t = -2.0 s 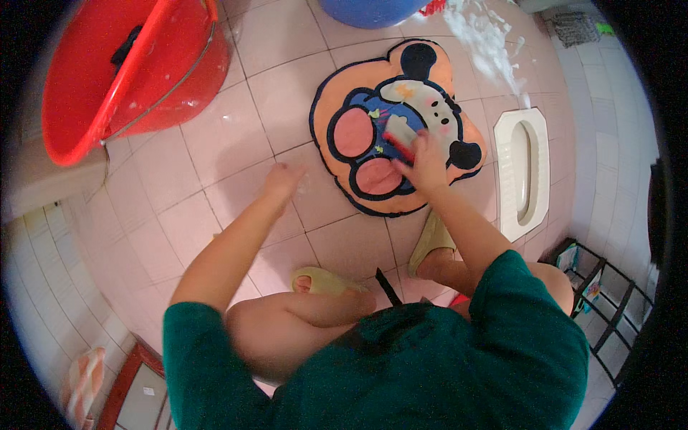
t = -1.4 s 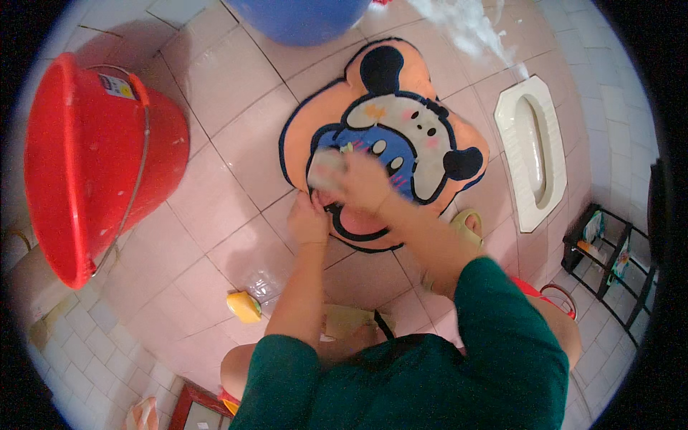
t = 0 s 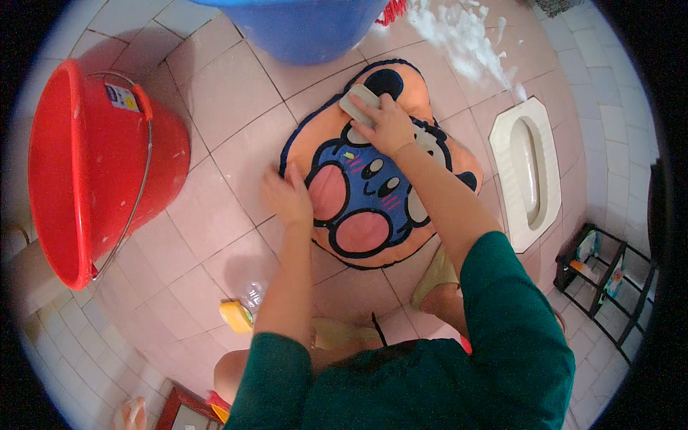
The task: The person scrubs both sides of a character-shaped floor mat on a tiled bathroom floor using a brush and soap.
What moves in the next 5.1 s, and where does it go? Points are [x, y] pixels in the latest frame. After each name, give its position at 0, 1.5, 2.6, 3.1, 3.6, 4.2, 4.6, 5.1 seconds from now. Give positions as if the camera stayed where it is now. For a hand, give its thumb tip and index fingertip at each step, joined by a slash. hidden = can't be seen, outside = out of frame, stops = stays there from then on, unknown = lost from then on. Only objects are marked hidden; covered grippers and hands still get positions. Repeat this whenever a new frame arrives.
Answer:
white scrub brush with red bristles: [361, 104] [325, 138] [323, 136] [335, 124] [351, 149] [440, 138] [401, 166] [440, 186]
left hand: [292, 164]/[279, 173] [295, 189]/[291, 193] [297, 192]/[293, 195] [291, 196]/[288, 199] [290, 187]/[286, 193] [288, 183]/[283, 187] [285, 182]/[280, 188] [282, 178]/[279, 187]
right hand: [355, 124]/[351, 98] [326, 159]/[321, 134] [337, 150]/[320, 134] [357, 138]/[343, 116] [358, 168]/[352, 148] [431, 158]/[433, 132] [399, 190]/[394, 169] [433, 205]/[436, 183]

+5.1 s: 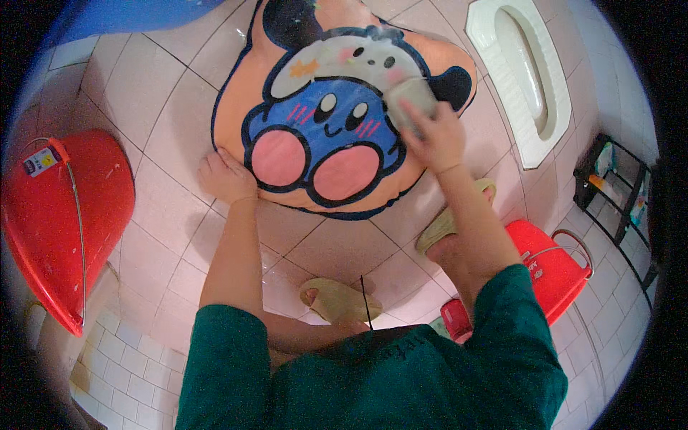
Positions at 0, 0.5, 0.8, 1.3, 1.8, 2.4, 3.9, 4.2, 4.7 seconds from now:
peach cartoon character floor mat: [338, 103] [336, 104] [335, 106] [338, 103] [334, 104] [331, 105] [335, 152] [338, 146] [344, 148]
white scrub brush with red bristles: [411, 104] [412, 137] [280, 193] [425, 93] [409, 27] [390, 64] [357, 34] [261, 137] [252, 145]
left hand: [222, 148]/[223, 158] [226, 148]/[226, 157] [226, 151]/[226, 160] [224, 142]/[209, 142] [269, 137]/[248, 108] [269, 124]/[257, 93] [296, 186]/[298, 159] [277, 184]/[261, 176] [264, 187]/[244, 193]
right hand: [408, 129]/[405, 101] [399, 164]/[402, 138] [303, 208]/[287, 182] [410, 117]/[420, 83] [396, 44]/[400, 17] [380, 88]/[383, 54] [350, 55]/[344, 27] [286, 155]/[264, 134] [278, 158]/[253, 140]

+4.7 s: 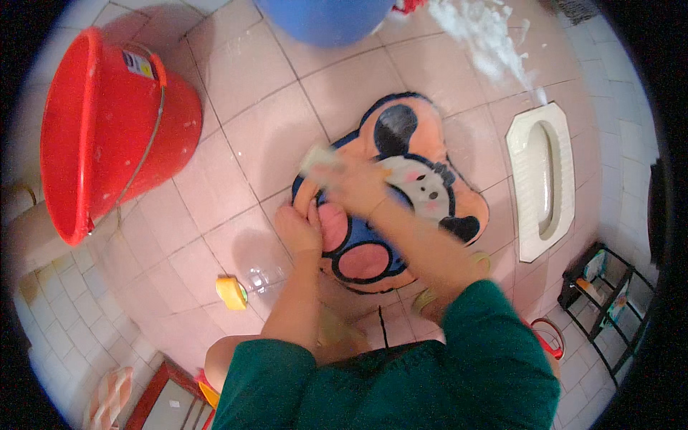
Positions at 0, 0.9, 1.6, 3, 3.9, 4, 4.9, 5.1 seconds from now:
peach cartoon character floor mat: [388, 198] [389, 202] [366, 185] [365, 187] [384, 181] [387, 183] [365, 194] [370, 189]
white scrub brush with red bristles: [320, 164] [332, 202] [421, 200] [419, 185] [469, 140] [379, 185] [472, 178] [354, 170]
left hand: [310, 204]/[290, 203] [301, 200]/[293, 204] [422, 249]/[440, 231] [414, 261]/[434, 240] [376, 181]/[383, 159] [340, 151]/[344, 124] [308, 186]/[293, 161] [308, 185]/[292, 161]
right hand: [336, 184]/[323, 161] [353, 213]/[343, 195] [423, 206]/[416, 183] [418, 188]/[412, 166] [440, 153]/[454, 124] [375, 212]/[375, 182] [448, 187]/[463, 166] [356, 188]/[360, 158]

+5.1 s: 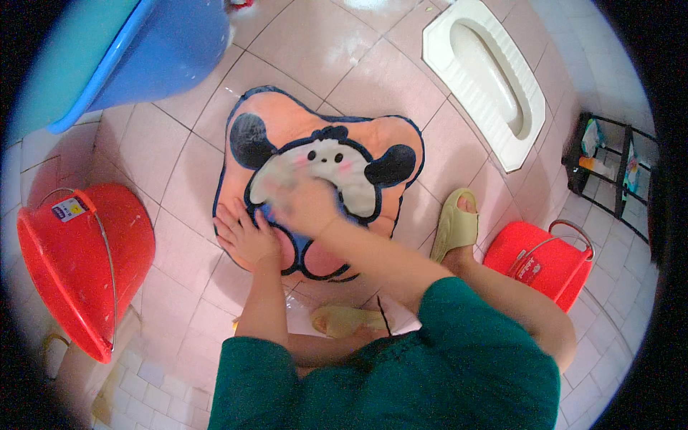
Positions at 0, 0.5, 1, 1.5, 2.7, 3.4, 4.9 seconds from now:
peach cartoon character floor mat: [314, 183] [307, 189] [326, 185] [332, 188] [329, 196] [311, 213] [303, 161]
white scrub brush with red bristles: [282, 180] [418, 139] [370, 94] [278, 149] [357, 86] [286, 165] [369, 106]
left hand: [256, 211]/[231, 199] [253, 215]/[228, 202] [253, 173]/[227, 158] [243, 188]/[226, 188] [241, 185]/[226, 184] [237, 188]/[221, 188] [289, 230]/[264, 219]
right hand: [293, 194]/[280, 166] [389, 153]/[403, 124] [362, 115]/[359, 85] [294, 168]/[276, 141] [341, 117]/[340, 88] [310, 183]/[288, 153] [370, 144]/[360, 123]

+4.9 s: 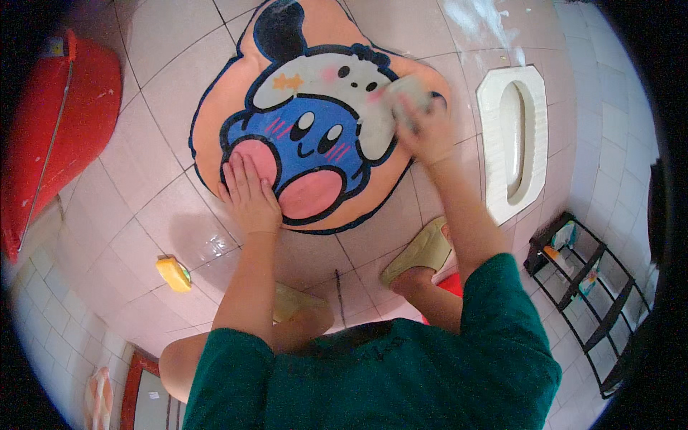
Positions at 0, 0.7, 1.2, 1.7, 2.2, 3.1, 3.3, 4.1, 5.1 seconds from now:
peach cartoon character floor mat: [315, 118] [309, 116] [311, 115] [313, 116] [330, 117] [319, 149] [317, 153] [326, 174] [320, 169]
white scrub brush with red bristles: [407, 102] [367, 91] [419, 81] [400, 64] [285, 120] [369, 44] [364, 44] [334, 70] [358, 37]
left hand: [263, 182]/[244, 158] [264, 181]/[247, 155] [264, 180]/[248, 155] [267, 176]/[249, 152] [253, 169]/[237, 171] [259, 213]/[233, 217] [249, 117]/[209, 112] [250, 182]/[242, 186] [253, 206]/[230, 211]
right hand: [387, 136]/[389, 113] [360, 112]/[367, 85] [391, 107]/[398, 79] [389, 82]/[397, 51] [288, 143]/[290, 114] [361, 59]/[367, 34] [356, 63]/[359, 37] [318, 102]/[319, 71] [346, 57]/[348, 27]

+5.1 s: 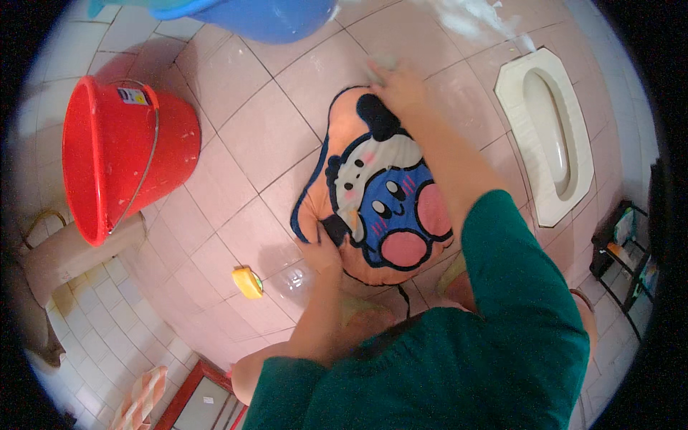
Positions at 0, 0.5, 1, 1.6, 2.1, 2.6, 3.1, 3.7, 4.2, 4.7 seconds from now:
peach cartoon character floor mat: [376, 189] [381, 194] [388, 179] [386, 187] [378, 191] [358, 173] [359, 170] [354, 165] [350, 164] [348, 168]
white scrub brush with red bristles: [382, 71] [392, 165] [326, 126] [298, 197] [325, 209] [413, 115] [445, 128] [353, 219] [364, 201] [463, 116]
left hand: [320, 223]/[301, 228] [324, 147]/[315, 155] [304, 172]/[287, 169] [298, 201]/[288, 202] [294, 206]/[284, 209] [323, 206]/[314, 207] [316, 205]/[318, 210] [311, 212]/[309, 221] [313, 215]/[309, 223] [302, 198]/[277, 199]
right hand: [377, 90]/[371, 64] [398, 195]/[383, 171] [327, 152]/[323, 126] [313, 207]/[304, 193] [346, 203]/[338, 191] [400, 142]/[399, 113] [434, 148]/[433, 120] [369, 224]/[358, 202] [382, 210]/[371, 191] [445, 140]/[453, 112]

